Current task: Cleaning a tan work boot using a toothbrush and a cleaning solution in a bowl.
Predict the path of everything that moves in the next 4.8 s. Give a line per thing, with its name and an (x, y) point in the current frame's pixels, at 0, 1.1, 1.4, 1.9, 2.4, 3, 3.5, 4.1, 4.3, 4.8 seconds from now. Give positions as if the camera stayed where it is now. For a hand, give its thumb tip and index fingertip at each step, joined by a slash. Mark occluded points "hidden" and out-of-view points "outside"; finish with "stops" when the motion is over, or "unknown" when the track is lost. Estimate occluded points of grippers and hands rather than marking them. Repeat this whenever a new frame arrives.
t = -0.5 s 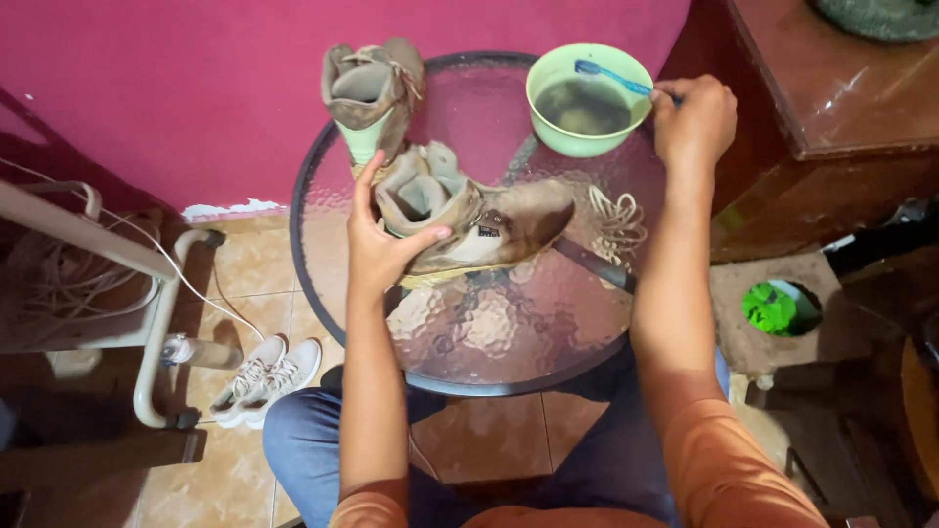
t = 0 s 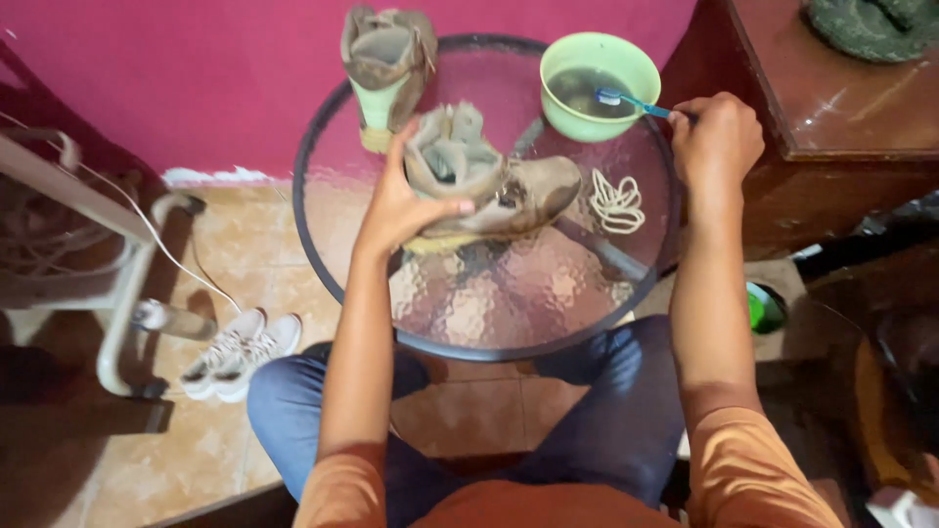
tan work boot: (487, 188) (460, 188) (454, 178) stops
blue toothbrush: (643, 106) (587, 192) (548, 191) (535, 195) (537, 192) (547, 184) (574, 170) (564, 189) (575, 173) (571, 171)
left hand: (471, 207)/(416, 120) (446, 167)/(392, 125) (429, 153)/(380, 120) (437, 157)/(385, 118) (437, 163)/(390, 119) (438, 165)/(391, 120) (438, 168)/(393, 121) stops
right hand: (677, 112)/(678, 110) (610, 229)/(606, 209) (572, 213)/(575, 236) (562, 219)/(560, 224) (560, 216)/(562, 224) (575, 211)/(571, 211) (594, 200)/(592, 223) (584, 221)/(588, 245) (594, 201)/(601, 227) (590, 202)/(589, 210)

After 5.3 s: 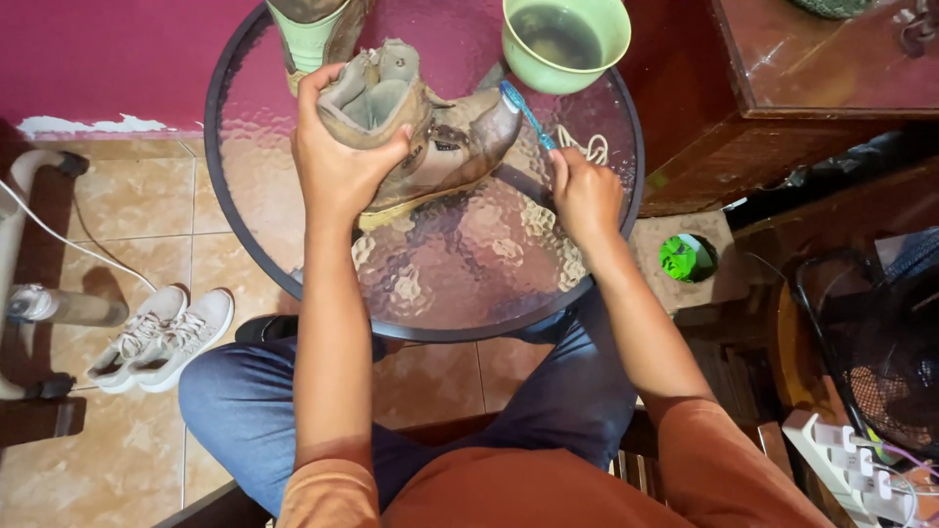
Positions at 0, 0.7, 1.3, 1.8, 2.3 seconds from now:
blue toothbrush: (533, 122) (519, 149) (533, 127) (539, 124) (527, 133)
right hand: (554, 154)/(556, 165) (540, 184)/(551, 197) (552, 162)/(556, 180) (555, 153)/(560, 164) (548, 169)/(557, 180)

